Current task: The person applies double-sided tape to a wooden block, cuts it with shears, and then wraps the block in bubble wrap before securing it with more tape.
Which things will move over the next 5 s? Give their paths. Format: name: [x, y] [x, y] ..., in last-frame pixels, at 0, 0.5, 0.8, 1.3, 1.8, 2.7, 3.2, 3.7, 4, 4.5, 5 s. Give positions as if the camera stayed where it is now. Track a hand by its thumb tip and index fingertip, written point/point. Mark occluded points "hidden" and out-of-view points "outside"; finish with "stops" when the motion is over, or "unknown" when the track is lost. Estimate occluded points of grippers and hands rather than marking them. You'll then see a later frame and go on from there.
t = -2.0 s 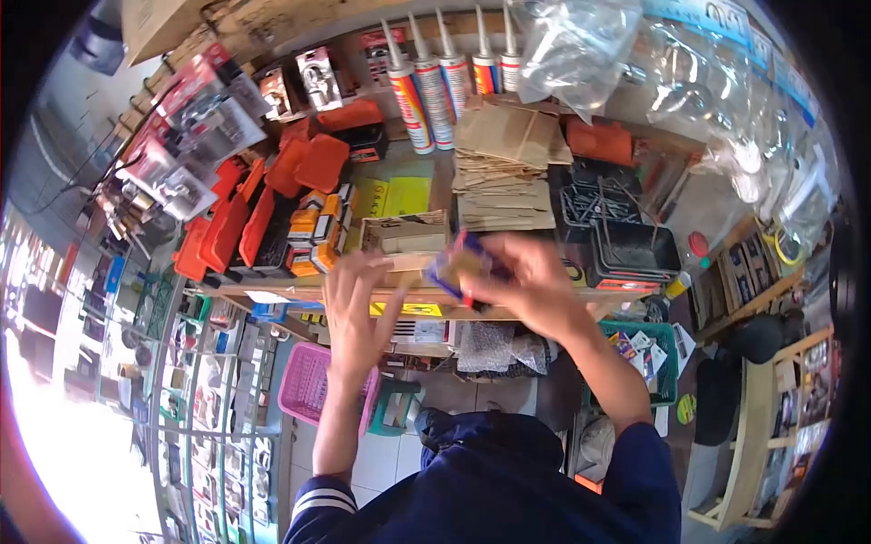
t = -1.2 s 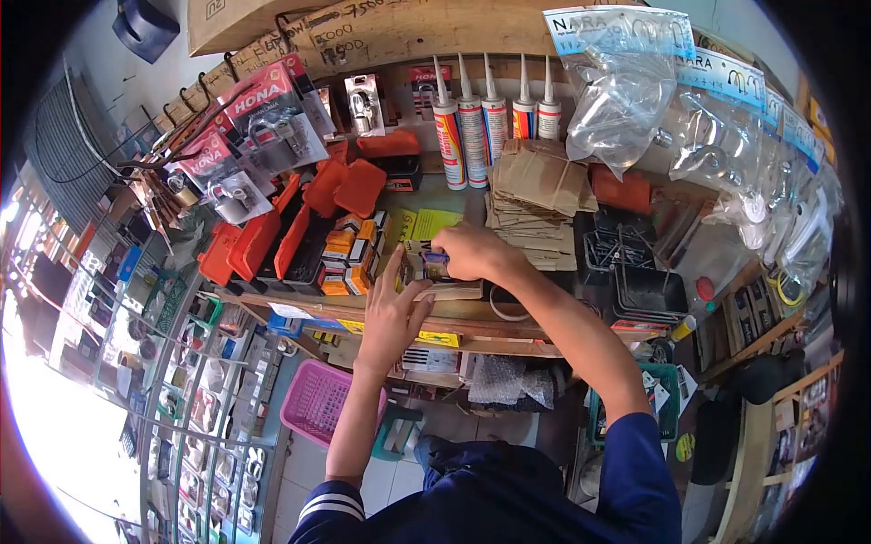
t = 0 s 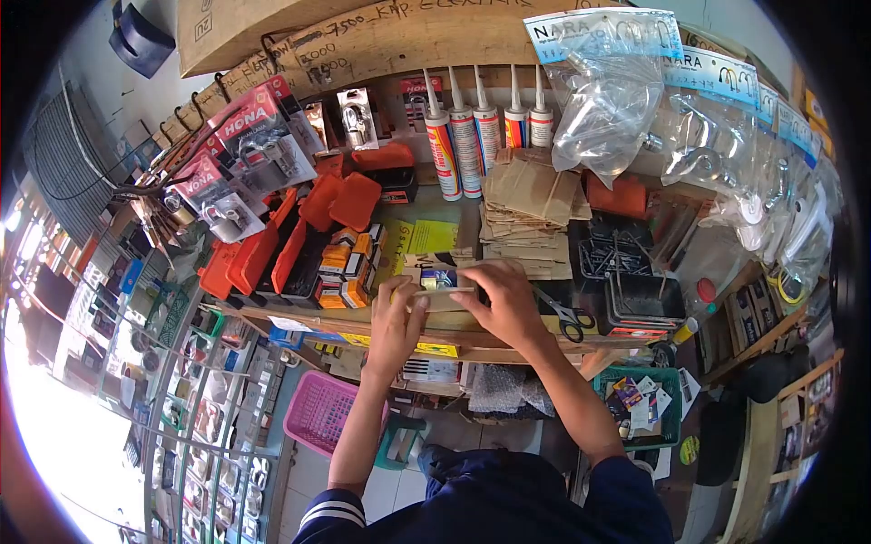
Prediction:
roll of tape: hidden hidden hidden hidden hidden [508, 312] [515, 376] [522, 379] [517, 386] [539, 404] [501, 432]
left hand: [420, 301]/[413, 277] [434, 310]/[420, 277] [437, 316]/[426, 280] [448, 317]/[436, 276] [450, 310]/[436, 275] [468, 302]/[462, 270] [472, 304]/[462, 264] [493, 398]/[502, 320] [507, 417]/[513, 326] [517, 435]/[543, 377] [503, 395]/[504, 385]
right hand: [458, 295]/[465, 267] [463, 277]/[470, 237] [466, 281]/[466, 260] [466, 301]/[466, 274] [482, 299]/[483, 269] [519, 339]/[520, 326] [543, 409]/[541, 395] [530, 429]/[534, 401] [521, 443]/[520, 426] [558, 407]/[575, 386] [528, 445]/[528, 421]

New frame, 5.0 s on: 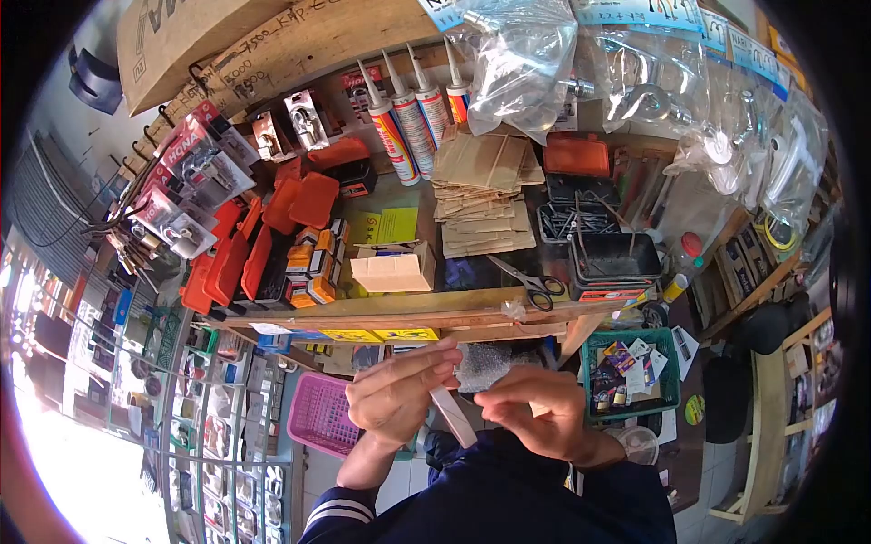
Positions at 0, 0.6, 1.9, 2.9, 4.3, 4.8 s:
roll of tape: [453, 412] [472, 417] [488, 417] [500, 431] [474, 432] [469, 427]
left hand: [451, 373]/[447, 362] [462, 391]/[474, 369] [471, 427]/[481, 406] [474, 444]/[490, 425] [458, 410]/[463, 394] [456, 393]/[456, 376]
right hand: [482, 424]/[479, 399] [493, 423]/[484, 399] [492, 450]/[494, 449] [487, 455]/[494, 463] [491, 429]/[478, 392] [489, 397]/[494, 399]

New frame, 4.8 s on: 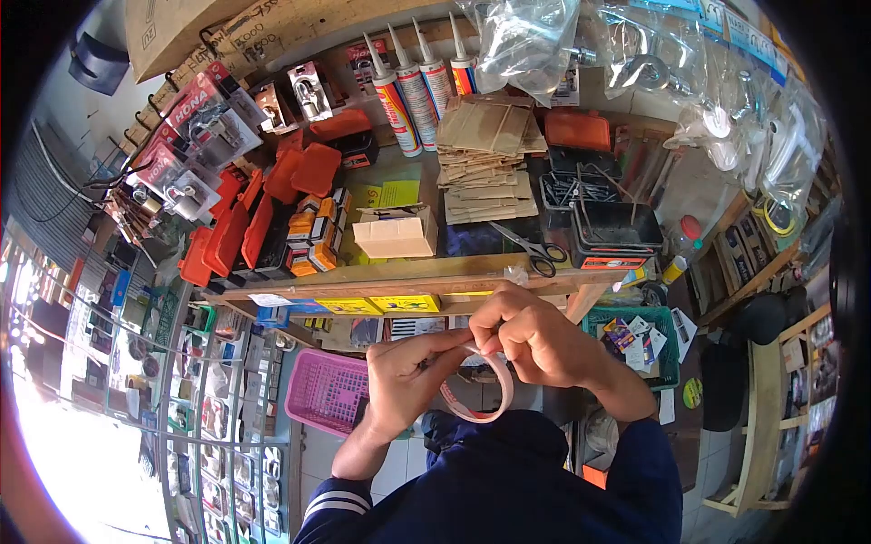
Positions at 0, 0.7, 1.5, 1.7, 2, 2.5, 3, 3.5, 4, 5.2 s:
roll of tape: [476, 385] [478, 362] [469, 463] [469, 465] [468, 468] [475, 480] [469, 455] [480, 449] [483, 451] [480, 466]
black-handled scissors: [532, 249] [532, 249] [532, 249] [532, 249] [528, 250] [531, 246] [548, 268] [559, 392] [548, 429] [509, 450]
left hand: [462, 350]/[462, 332] [492, 356]/[470, 302] [481, 435]/[481, 427] [479, 428]/[481, 424] [475, 433]/[475, 432] [486, 453]/[483, 446] [386, 419]/[483, 434] [375, 381]/[483, 426] [369, 368]/[484, 427] [345, 370]/[484, 438]
right hand: [496, 354]/[503, 351] [492, 343]/[487, 317] [471, 424]/[470, 403] [472, 420]/[469, 398] [548, 268]/[545, 249] [548, 267]/[546, 242] [565, 290]/[564, 270] [573, 427]/[559, 375] [570, 459]/[548, 428] [545, 484]/[526, 437]

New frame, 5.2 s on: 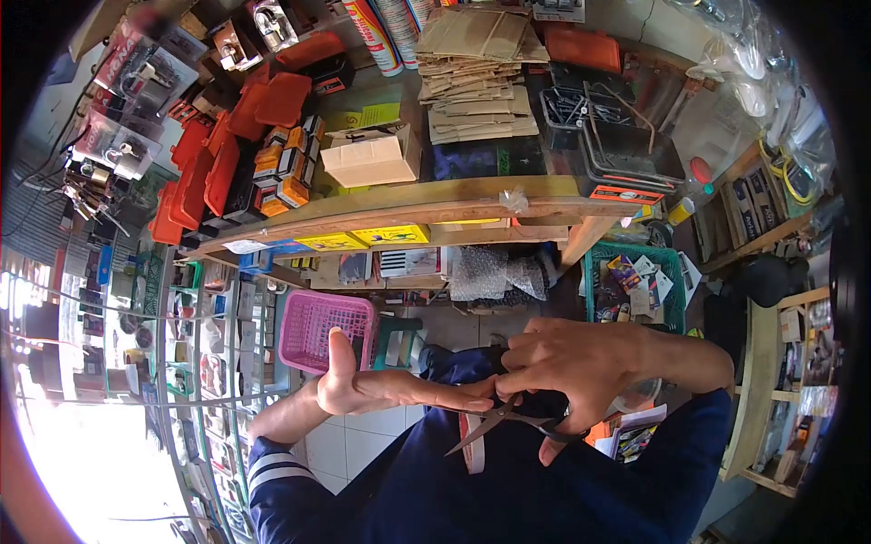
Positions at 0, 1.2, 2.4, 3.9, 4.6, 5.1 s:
roll of tape: [472, 442] [472, 445] [483, 206] [458, 177] stops
black-handled scissors: [506, 415] [512, 415] [528, 169] [474, 147] stops
left hand: [306, 329]/[478, 402] [308, 344]/[483, 395] [484, 230]/[490, 138] [315, 271]/[427, 196] [439, 220]/[400, 154] [409, 167]/[381, 131]
right hand: [547, 456]/[527, 399] [557, 453]/[538, 402] [540, 203]/[546, 183] [447, 228]/[453, 176] [459, 194]/[480, 173] [455, 190]/[463, 166]

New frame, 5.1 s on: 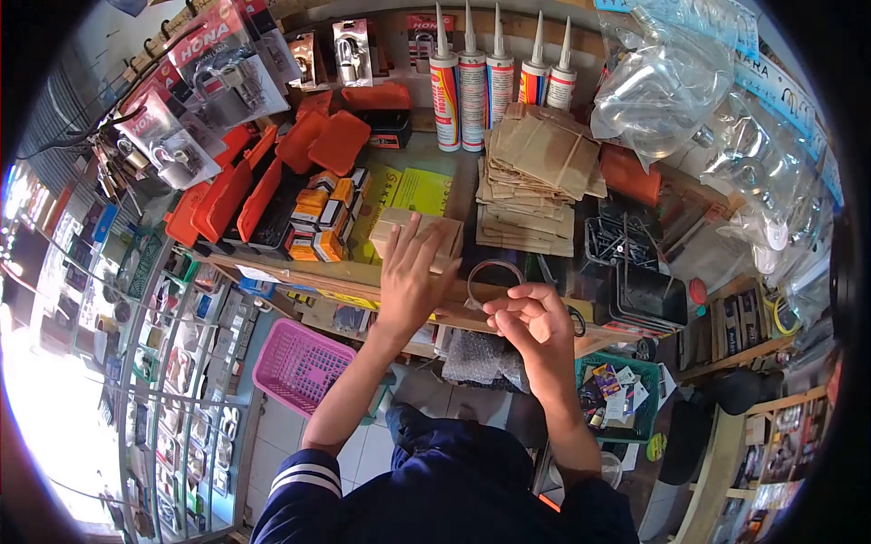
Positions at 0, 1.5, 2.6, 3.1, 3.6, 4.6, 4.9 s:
small cardboard box: [418, 238] [400, 241] stops
left hand: [453, 263]/[439, 223] [422, 277]/[416, 252] stops
right hand: [504, 315]/[515, 292] [422, 229]/[423, 216] [427, 247]/[423, 198] [431, 244]/[431, 193] [439, 243]/[440, 221] [459, 283]/[437, 249] [468, 276]/[438, 244]

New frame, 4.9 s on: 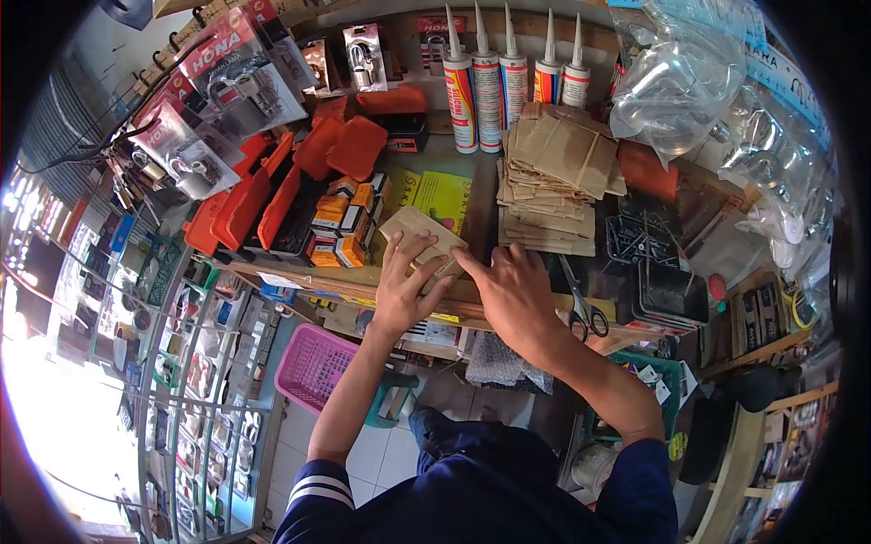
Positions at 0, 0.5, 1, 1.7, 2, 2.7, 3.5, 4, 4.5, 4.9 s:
small cardboard box: [423, 245] [423, 246] [423, 246] [424, 244] [423, 245] [422, 243] [425, 243] [433, 238] [445, 252] [450, 252]
left hand: [446, 280]/[443, 258] [449, 276]/[449, 253] [450, 276]/[447, 255] [447, 275]/[443, 256] [447, 276]/[439, 258] [448, 275]/[452, 248] [448, 276]/[445, 252] [451, 264]/[461, 226] [462, 246]/[448, 217] [478, 236]/[447, 219]
right hand: [491, 279]/[461, 247] [495, 276]/[469, 243] [488, 280]/[470, 244] [495, 280]/[469, 241] [492, 280]/[469, 240] [495, 285]/[467, 243] [490, 294]/[473, 242] [489, 394]/[471, 360] [527, 415]/[518, 389] [511, 350]/[513, 320]

